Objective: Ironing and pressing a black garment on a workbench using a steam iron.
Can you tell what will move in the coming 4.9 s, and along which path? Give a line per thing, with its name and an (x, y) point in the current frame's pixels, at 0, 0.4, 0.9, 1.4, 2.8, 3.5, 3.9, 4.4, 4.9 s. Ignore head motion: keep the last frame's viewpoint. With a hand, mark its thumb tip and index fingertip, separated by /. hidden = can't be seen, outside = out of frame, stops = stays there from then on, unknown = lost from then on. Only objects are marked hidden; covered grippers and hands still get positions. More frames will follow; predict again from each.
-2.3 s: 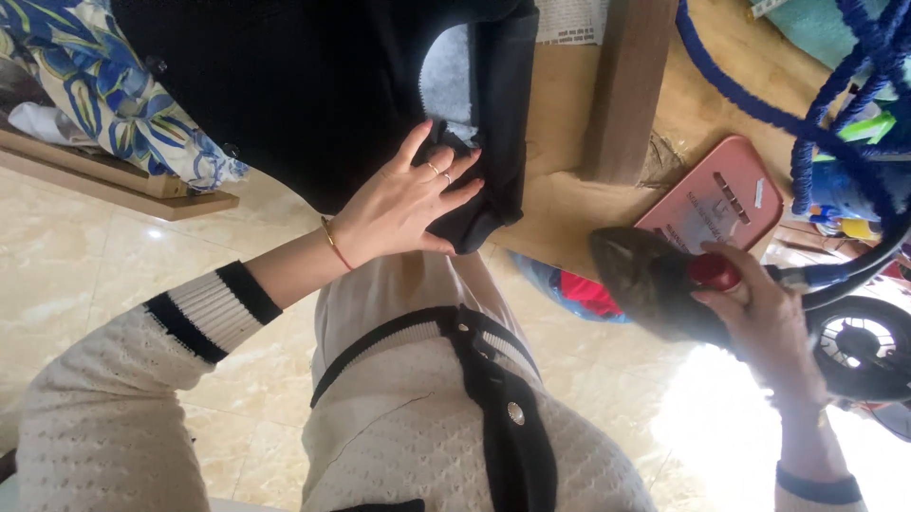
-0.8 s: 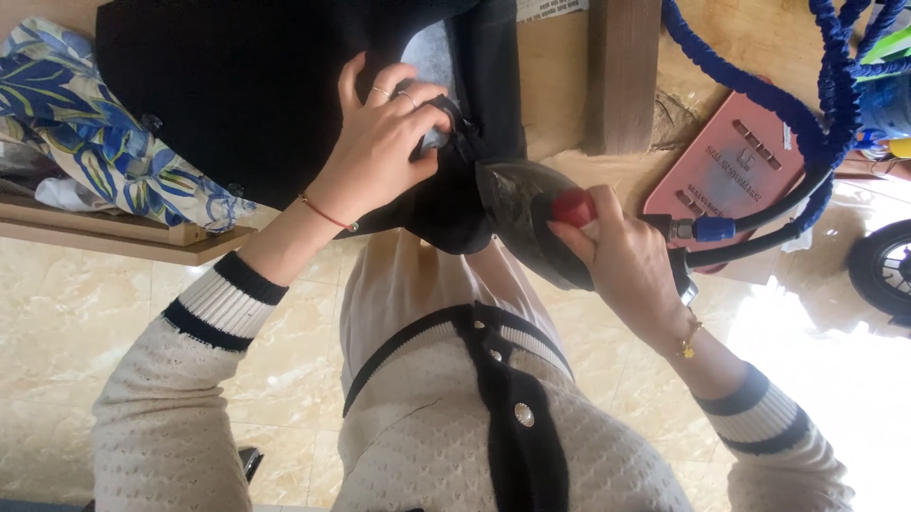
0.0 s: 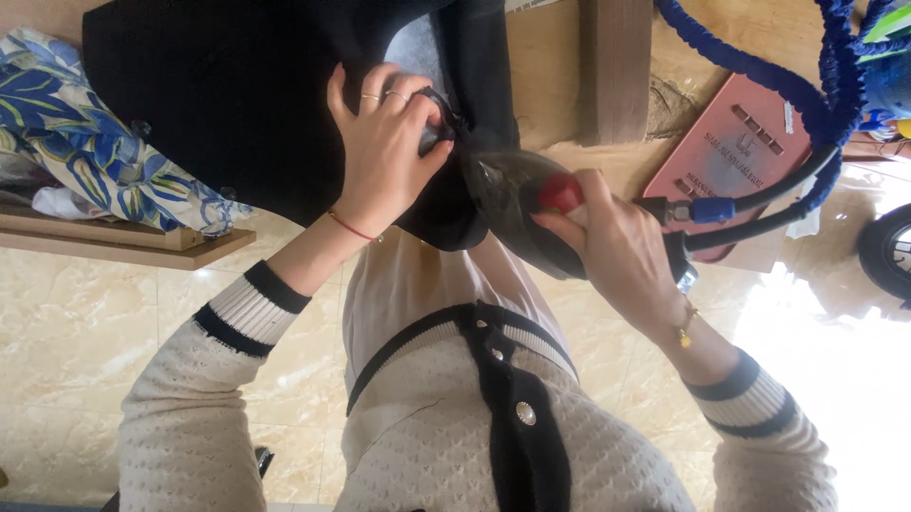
steam iron with red handle: (559, 216) (552, 213) (558, 213) (546, 206) (761, 181) stops
black garment: (313, 102) (308, 96) (306, 89) (306, 90) (314, 99) (302, 87) (314, 83) (301, 82) (323, 72)
left hand: (449, 137)/(428, 133) (438, 129)/(424, 133) (436, 126)/(423, 132) (435, 128)/(422, 130) (423, 174)/(452, 175) (438, 180)/(447, 174) (436, 184)/(458, 167) stops
right hand: (544, 213)/(574, 190) (538, 202)/(569, 183) (546, 209)/(568, 189) (532, 200)/(564, 183) (756, 154)/(794, 141) (463, 154)/(471, 150) (484, 214)/(480, 217) (458, 150)/(466, 146) (553, 195)/(534, 215)

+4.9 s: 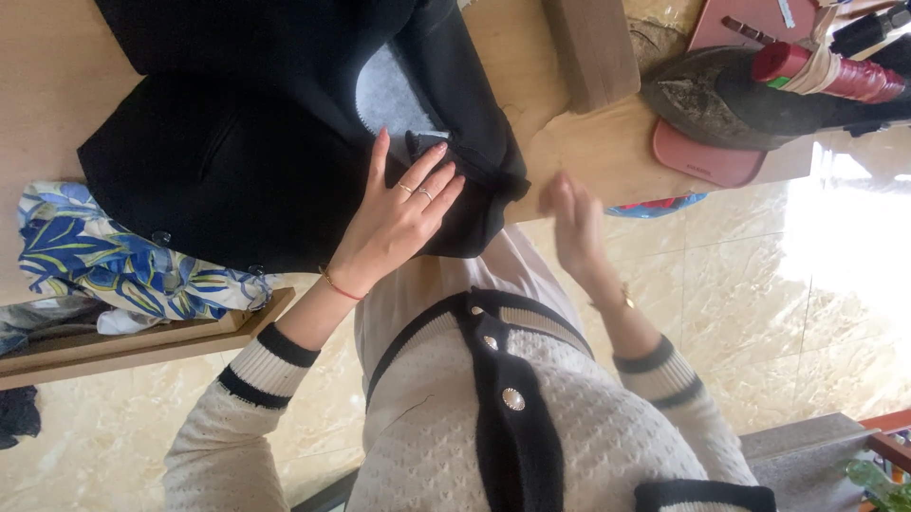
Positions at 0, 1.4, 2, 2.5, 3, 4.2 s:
black garment: (310, 135) (308, 134) (265, 143) (280, 157) (275, 166) outside
left hand: (449, 202)/(464, 179) (396, 166)/(383, 132) (360, 164)/(361, 144) (464, 210)/(464, 184) (472, 211)/(450, 207) (235, 85)/(200, 71)
right hand: (564, 174)/(551, 198) (496, 170)/(494, 189) (476, 166)/(475, 177) (515, 172)/(507, 146) (472, 152)/(451, 146) outside

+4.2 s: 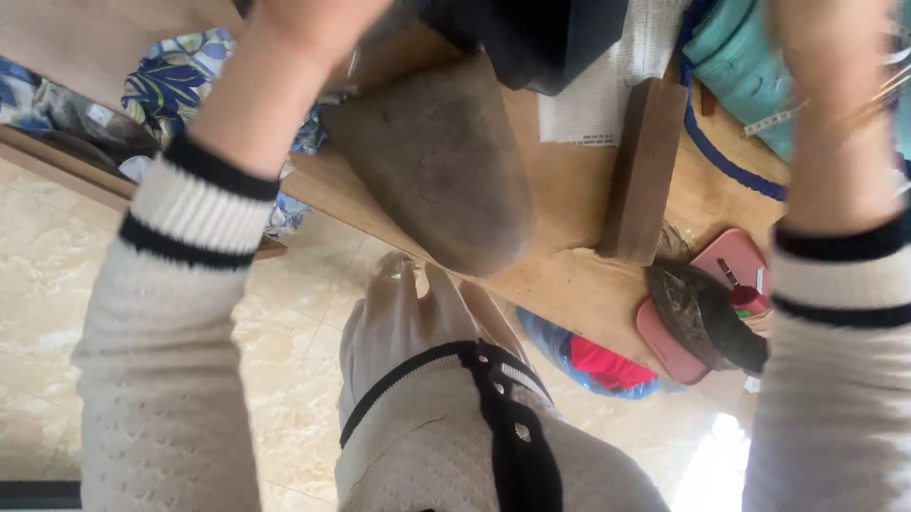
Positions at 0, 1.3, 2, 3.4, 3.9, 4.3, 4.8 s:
black garment: (527, 31) (440, 129) (443, 142) (451, 150) (452, 149) (449, 144) (454, 135)
left hand: (446, 77)/(433, 56) (491, 258)/(499, 195) (500, 278)/(518, 230) (501, 227)/(496, 227) (493, 228)/(524, 225) (493, 225)/(524, 227) (502, 235)/(523, 229)
right hand: (771, 16)/(743, 26) (549, 216)/(545, 203) (532, 263)/(522, 238) (526, 228)/(538, 227) (531, 223)/(548, 218) (565, 211)/(567, 212) (517, 262)/(530, 230)

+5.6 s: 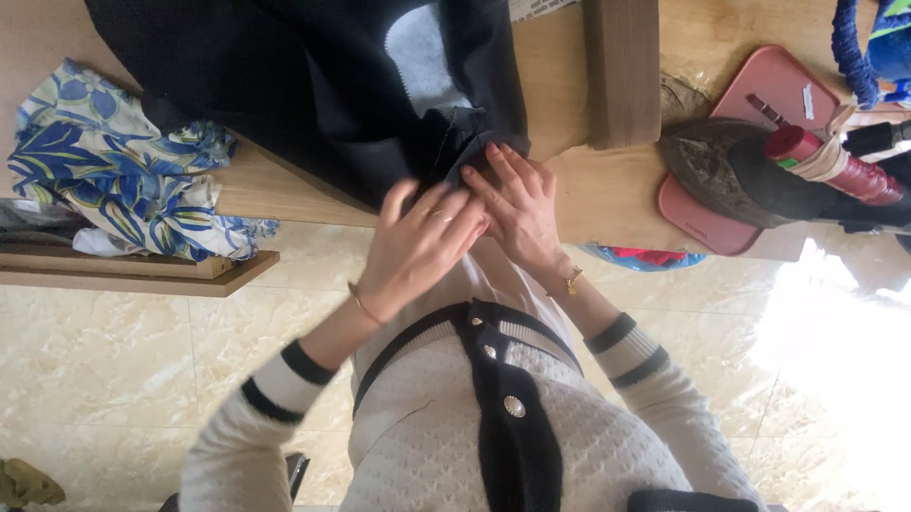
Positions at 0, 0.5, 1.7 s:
left hand: (481, 226)/(481, 207) (468, 194)/(483, 154) (464, 193)/(491, 159)
right hand: (475, 221)/(466, 173) (504, 200)/(520, 154) (766, 168)/(814, 125)

